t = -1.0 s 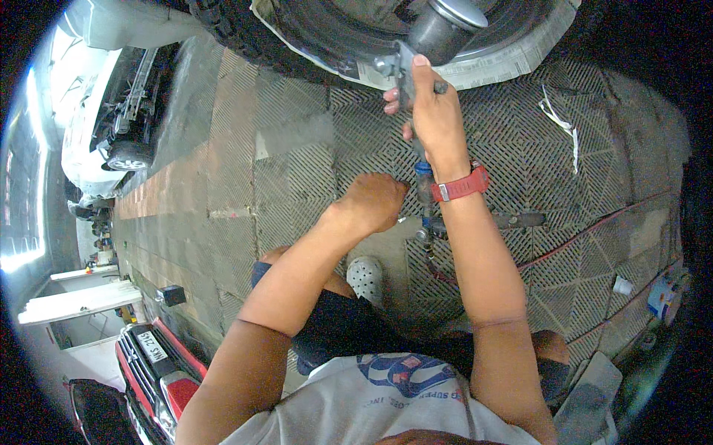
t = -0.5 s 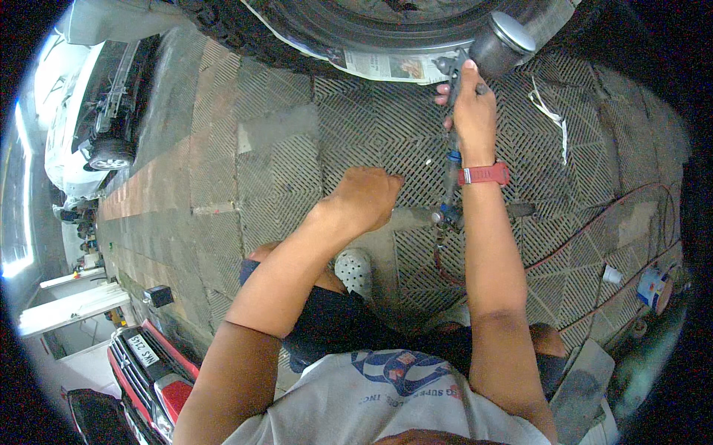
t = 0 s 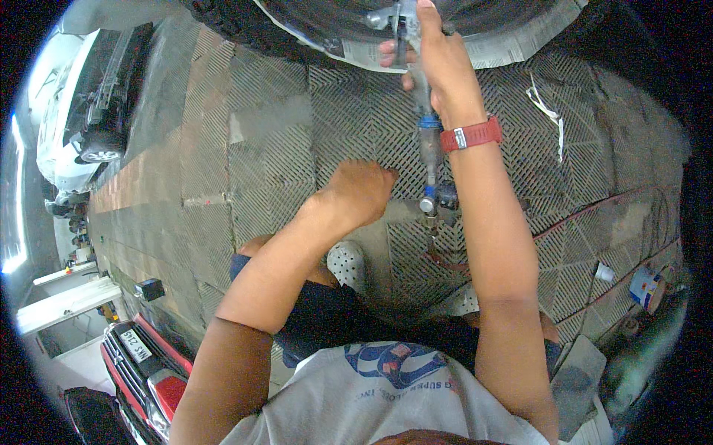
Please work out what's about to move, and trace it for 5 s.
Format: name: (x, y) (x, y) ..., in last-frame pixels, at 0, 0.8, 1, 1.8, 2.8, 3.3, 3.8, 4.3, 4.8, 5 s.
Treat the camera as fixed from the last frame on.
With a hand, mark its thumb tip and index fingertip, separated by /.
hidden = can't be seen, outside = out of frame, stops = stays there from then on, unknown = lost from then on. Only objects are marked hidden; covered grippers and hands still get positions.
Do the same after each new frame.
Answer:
paint spray gun with metal cup: (410, 24) (406, 63) (452, 72) (568, 64) outside (579, 35) outside (550, 15) (423, 29) (454, 49)
right hand: (430, 2)/(394, 28) (416, 52)/(395, 69) (460, 64)/(439, 79) (586, 73)/(547, 55) outside (596, 47)/(549, 11) outside (585, 18)/outside (442, 14)/(405, 36) (463, 38)/(437, 56)

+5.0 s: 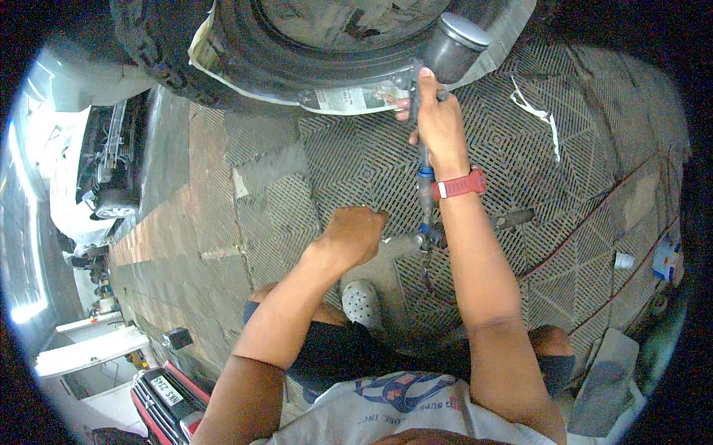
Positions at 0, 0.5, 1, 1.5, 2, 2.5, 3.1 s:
paint spray gun with metal cup: (418, 80) (347, 59) (450, 80) (446, 98) (525, 70) (554, 57) (528, 108)
left hand: (369, 233)/(375, 223) (368, 236)/(373, 224) (377, 234)/(381, 225) (383, 230)/(391, 220) (381, 231)/(391, 218) (385, 227)/(391, 219) (383, 257)/(390, 246)
right hand: (422, 68)/(404, 90) (359, 35)/(330, 69) (455, 68)/(436, 91) (450, 95)/(438, 106) (531, 70)/(508, 79) (569, 64)/(526, 50) (537, 116)/(527, 101)

